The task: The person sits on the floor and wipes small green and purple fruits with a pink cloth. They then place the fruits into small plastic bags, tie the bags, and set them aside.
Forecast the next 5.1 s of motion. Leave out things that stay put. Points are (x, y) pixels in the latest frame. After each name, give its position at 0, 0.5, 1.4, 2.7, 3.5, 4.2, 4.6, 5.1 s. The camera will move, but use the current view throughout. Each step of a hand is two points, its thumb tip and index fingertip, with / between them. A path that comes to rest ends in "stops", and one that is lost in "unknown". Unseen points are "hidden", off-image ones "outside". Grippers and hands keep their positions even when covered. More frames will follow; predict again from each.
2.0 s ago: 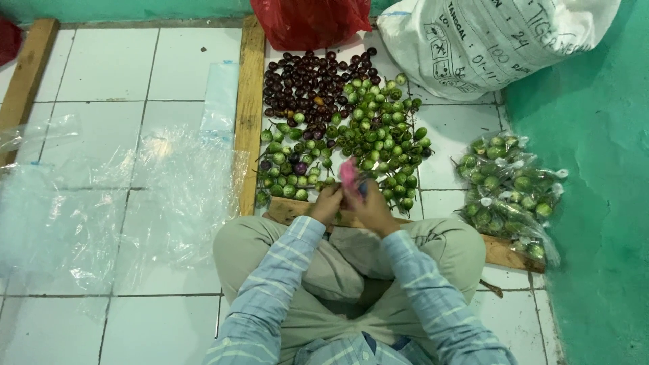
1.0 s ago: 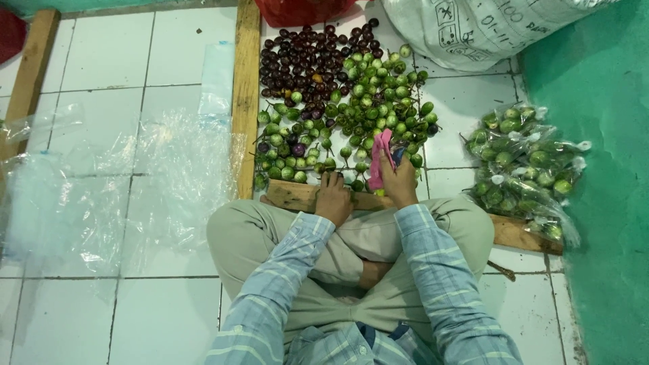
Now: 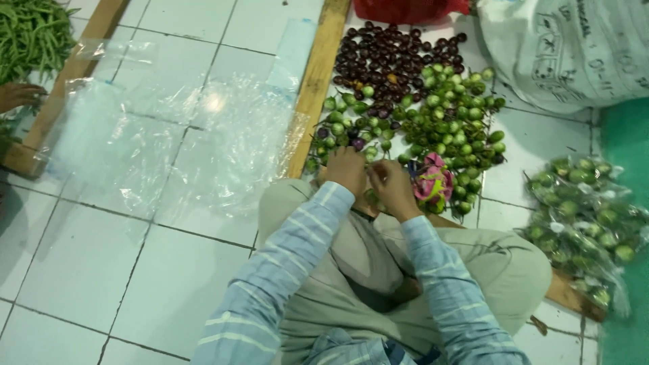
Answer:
small clear plastic bag: hidden (273, 146) (273, 134) (419, 162) (410, 167) (412, 156) stops
small round green fruit: hidden hidden hidden (399, 209) (399, 209) hidden hidden (435, 174)
left hand: (362, 171)/(356, 170) (251, 154)/(238, 151) (265, 161)/(260, 162) (400, 172)/(403, 171) (397, 173)/(408, 156) (399, 153)/(400, 153) stops
right hand: (369, 170)/(369, 166) (265, 161)/(264, 156) (272, 129)/(272, 126) (422, 170)/(421, 174) (421, 175)/(421, 165) (391, 201)/(398, 209) (390, 208)/(393, 209) (443, 169)/(444, 164)

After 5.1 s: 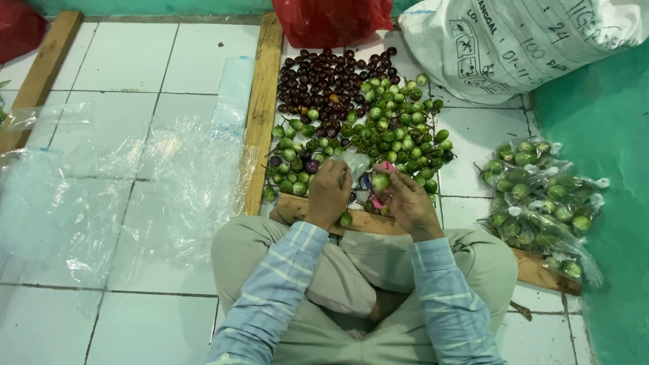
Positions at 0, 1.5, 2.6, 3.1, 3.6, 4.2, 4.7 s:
small clear plastic bag: (354, 167) (360, 179) (366, 184) (360, 187) (361, 183) (361, 184) (363, 193)
small round green fruit: (345, 219) (345, 219) (345, 219) (351, 214) (358, 208) (362, 178) hidden
left hand: (346, 169)/(347, 171) (347, 171)/(348, 175) (355, 170)/(357, 174) (350, 180)/(355, 176) (352, 173)/(354, 172) (353, 172)/(356, 171) (356, 188)/(358, 185)
right hand: (390, 175)/(388, 171) (342, 225)/(354, 218) (377, 184)/(377, 170) (341, 213)/(355, 218) (358, 224)/(353, 201) (361, 186)/(371, 164) (366, 190)/(368, 187)

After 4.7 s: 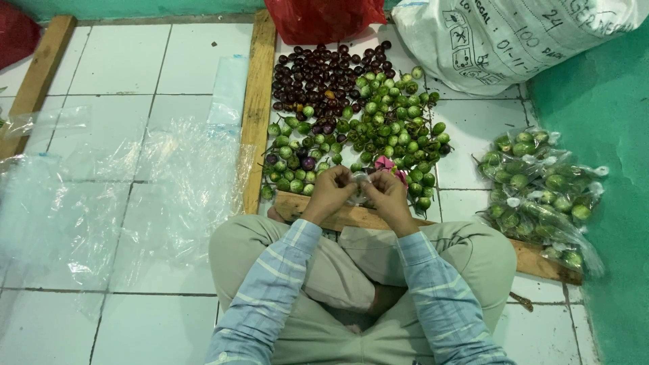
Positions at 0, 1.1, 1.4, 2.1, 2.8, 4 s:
small clear plastic bag: (359, 189) (384, 183) (379, 181) (366, 191) (365, 191) (370, 188)
left hand: (352, 184)/(354, 180) (372, 200)/(387, 191) (363, 191)/(362, 203) (362, 198)/(363, 208) (355, 188)/(359, 191) (361, 185)/(362, 182)
right hand: (362, 185)/(364, 183) (405, 167)/(410, 153) (439, 158)/(444, 148) (367, 197)/(364, 175) (372, 189)/(370, 198) (366, 190)/(375, 161)

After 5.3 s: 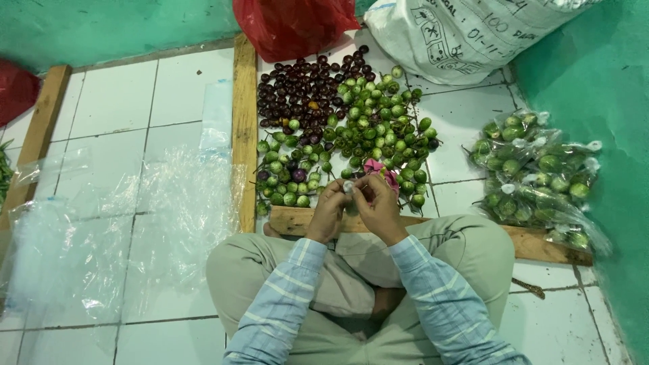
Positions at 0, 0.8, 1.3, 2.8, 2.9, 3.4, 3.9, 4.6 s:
pink cloth: (379, 173) (379, 173) (379, 173) (379, 173) (379, 173) (365, 180) (353, 175) (361, 166)
small clear plastic bag: (349, 196) (376, 177) (534, 167) hidden hidden hidden hidden hidden
left hand: (353, 196)/(354, 189) (378, 195)/(376, 177) (523, 176)/(516, 155) (346, 236)/(340, 222) (340, 239)/(329, 224) (287, 183)/(283, 194) (287, 173)/(284, 171) (295, 162)/(291, 153)
right hand: (355, 188)/(353, 187) (380, 192)/(383, 175) (527, 186)/(549, 176) (368, 227)/(372, 216) (362, 227)/(368, 215) (371, 199)/(367, 171) (350, 195)/(352, 173) (351, 186)/(361, 162)

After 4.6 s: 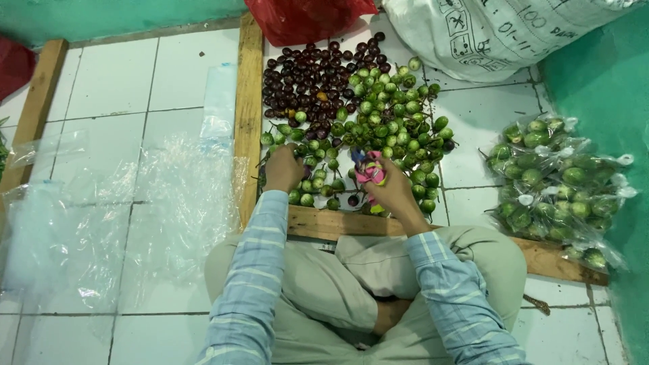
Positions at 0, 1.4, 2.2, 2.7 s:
pink cloth: (369, 171) (366, 157) (367, 161) (372, 152)
left hand: (298, 160)/(294, 149) (364, 156)/(366, 160) (361, 165)/(365, 163) (362, 159)/(371, 158)
right hand: (357, 192)/(369, 165) (357, 170)/(368, 152) (365, 163)/(368, 167) (361, 169)/(363, 162)

